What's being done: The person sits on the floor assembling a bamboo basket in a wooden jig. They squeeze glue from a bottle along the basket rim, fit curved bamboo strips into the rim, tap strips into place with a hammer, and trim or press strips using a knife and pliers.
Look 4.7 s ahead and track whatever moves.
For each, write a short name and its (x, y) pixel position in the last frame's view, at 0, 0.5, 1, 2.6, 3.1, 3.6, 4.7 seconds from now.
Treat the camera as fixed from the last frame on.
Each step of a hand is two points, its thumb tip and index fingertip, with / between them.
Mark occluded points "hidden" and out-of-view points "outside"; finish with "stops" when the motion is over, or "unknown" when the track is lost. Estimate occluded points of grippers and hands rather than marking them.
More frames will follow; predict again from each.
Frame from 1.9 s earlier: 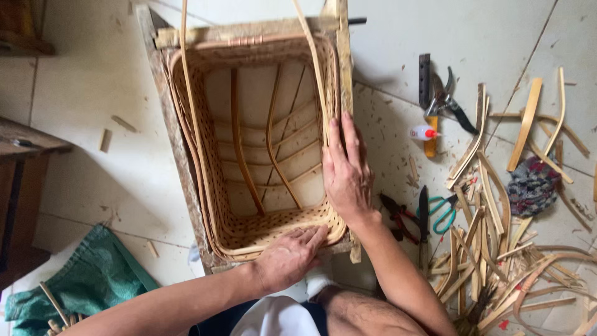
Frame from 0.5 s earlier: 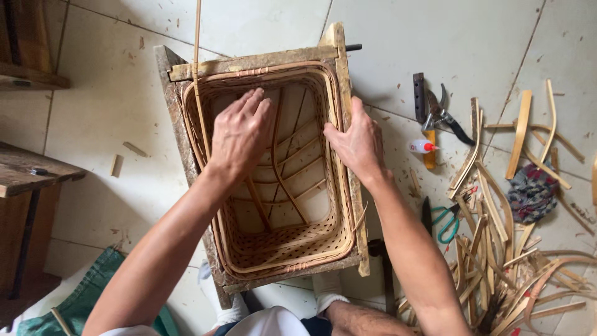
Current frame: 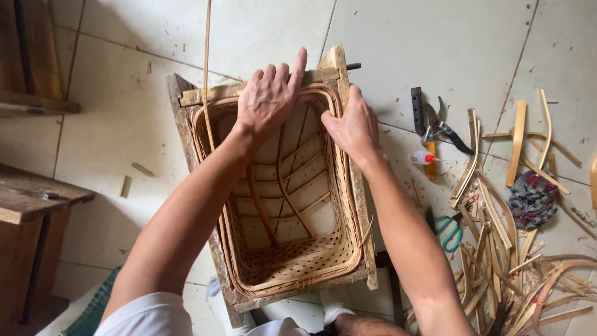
curved bamboo strip: hidden hidden hidden hidden (377, 192) (358, 188) (326, 191)
left hand: (304, 96)/(298, 53) (310, 97)/(296, 54) (295, 95)/(270, 77) (301, 91)/(281, 62) (315, 81)/(296, 48) (318, 85)/(298, 52) (269, 72)/(268, 30)
right hand: (330, 112)/(349, 91) (323, 104)/(352, 72) (347, 116)/(375, 79) unknown

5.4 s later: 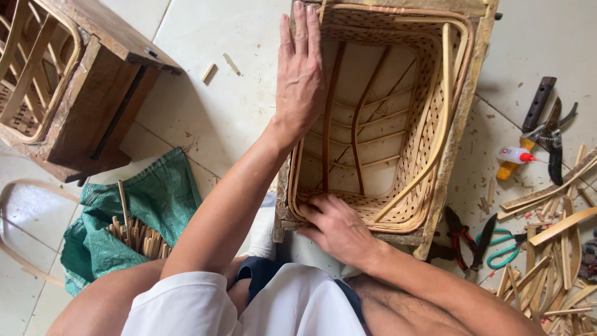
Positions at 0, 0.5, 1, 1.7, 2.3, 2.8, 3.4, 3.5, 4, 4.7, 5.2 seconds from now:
pruning shears with yellow and black handles: (545, 136) (545, 136) (545, 136) (545, 136) (545, 136) (545, 136) (545, 136) (545, 136) (545, 136) (545, 136) (594, 148)
long bamboo rim strip: (359, 221) (351, 221) (352, 211) (344, 208) (361, 220) (353, 217) (360, 219) (360, 216) (355, 210) (395, 219) (358, 218)
left hand: (301, 70)/(305, 9) (303, 68)/(304, 13) (323, 62)/(294, 19) (314, 47)/outside (317, 34)/(303, 18) (310, 35)/(299, 46) (298, 45)/outside (299, 48)/(277, 2) (315, 38)/outside (339, 21)/(347, 21) (361, 21)/(376, 15)
right hand: (306, 234)/(307, 206) (356, 64)/(335, 35) (358, 47)/(373, 48) (334, 14)/(334, 6) (311, 221)/(311, 217) (434, 190)/(426, 180) (443, 50)/(457, 27) (414, 56)/(428, 34) (412, 26)/(421, 27) (563, 145)/(587, 140) (568, 151)/(575, 154)

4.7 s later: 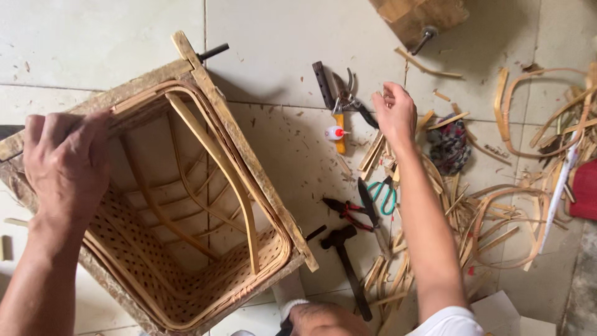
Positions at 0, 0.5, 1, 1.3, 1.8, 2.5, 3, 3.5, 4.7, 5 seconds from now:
pruning shears with yellow and black handles: (347, 107) (377, 95) (199, 182) (189, 164) (181, 157) (177, 158) (397, 115) (386, 132) stops
long bamboo rim strip: (238, 294) (245, 285) (241, 287) (239, 289) (233, 294) (244, 286) (244, 283) (246, 280) (247, 287) (239, 290)
curved bamboo strip: (235, 179) (235, 179) (235, 179) (235, 179) (235, 179) (235, 179) (235, 179) (253, 182) (353, 151) (353, 151)
left hand: (99, 126)/(108, 120) (124, 111)/(135, 99) (132, 123)/(135, 103) (135, 120)/(135, 94) (134, 126)/(134, 99) (126, 116)/(138, 89) (130, 106)/(141, 96) (142, 103)/(150, 87) (143, 122)/(143, 103) (142, 135)/(141, 120)
right hand: (365, 98)/(379, 84) (374, 98)/(382, 95) (203, 191)/(206, 185) (193, 177)/(199, 166) (185, 171)/(189, 157) (182, 173)/(184, 169) (380, 124)/(410, 107) (205, 124)/(205, 91) (163, 101)/(174, 104) (160, 110)/(166, 111)

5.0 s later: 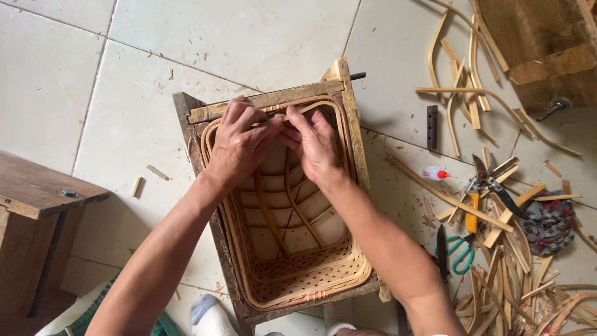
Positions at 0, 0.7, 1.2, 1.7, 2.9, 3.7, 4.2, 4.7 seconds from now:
dark hammer: (396, 314) (396, 314) (396, 314) (396, 314) (396, 314) (448, 297) (380, 310) (411, 297)
long bamboo rim strip: (312, 291) (314, 291) (311, 292) (312, 294) (317, 288) (323, 284) (327, 282) (322, 284)
left hand: (276, 130)/(283, 117) (279, 135)/(285, 121) (286, 124)/(285, 121) (282, 127)/(278, 126) (276, 130)/(272, 122) unknown
right hand: (292, 113)/(293, 114) (294, 115)/(295, 113) (298, 151)/(299, 151) (370, 277)/(369, 267) (409, 247)/(401, 238) (430, 306)/(430, 298) (391, 319)/(375, 298) (425, 313)/(414, 292)

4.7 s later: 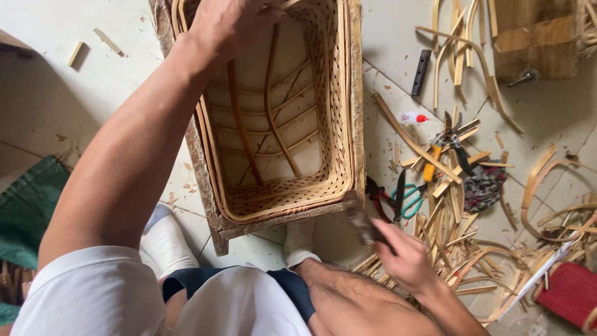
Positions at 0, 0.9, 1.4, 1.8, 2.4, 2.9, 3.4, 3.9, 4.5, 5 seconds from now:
dark hammer: (368, 229) (394, 175) (353, 173) (300, 191) (315, 180) (351, 237) stops
long bamboo rim strip: (289, 206) (292, 209) (294, 210) (277, 212) (282, 211) (290, 210) (290, 211) (258, 218) (272, 218) (268, 219)
left hand: (277, 12)/(271, 9) (288, 11)/(282, 14) (286, 11)/(284, 14) (286, 14)/(278, 12) (284, 16)/(279, 6) (279, 19)/(285, 11) (279, 28)/(273, 23) (272, 33)/(265, 25) (272, 35)/(287, 27) (266, 42)/(283, 29)
right hand: (380, 240)/(375, 221) (402, 194)/(406, 177) (364, 188)/(368, 175) (314, 203)/(307, 185) (318, 200)/(315, 179) (356, 229)/(360, 223) (350, 111)/(332, 114) outside (215, 44)/(253, 16) (186, 37)/(238, 5)

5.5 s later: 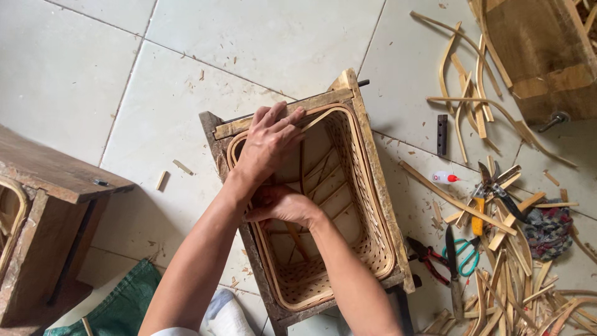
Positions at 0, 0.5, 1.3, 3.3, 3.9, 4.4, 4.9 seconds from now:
long bamboo rim strip: (322, 296) (319, 298) (322, 290) (337, 288) stops
curved bamboo strip: (480, 100) (480, 100) (480, 100) hidden (373, 199) (367, 203) (367, 206)
left hand: (301, 137)/(296, 128) (295, 135)/(292, 126) (292, 126)/(290, 102) (296, 117)/(296, 105) (293, 118)/(294, 106) (299, 120)/(299, 102) (288, 122)/(311, 103)
right hand: (247, 220)/(243, 206) (245, 222)/(236, 207) (368, 165)/(344, 157) unknown

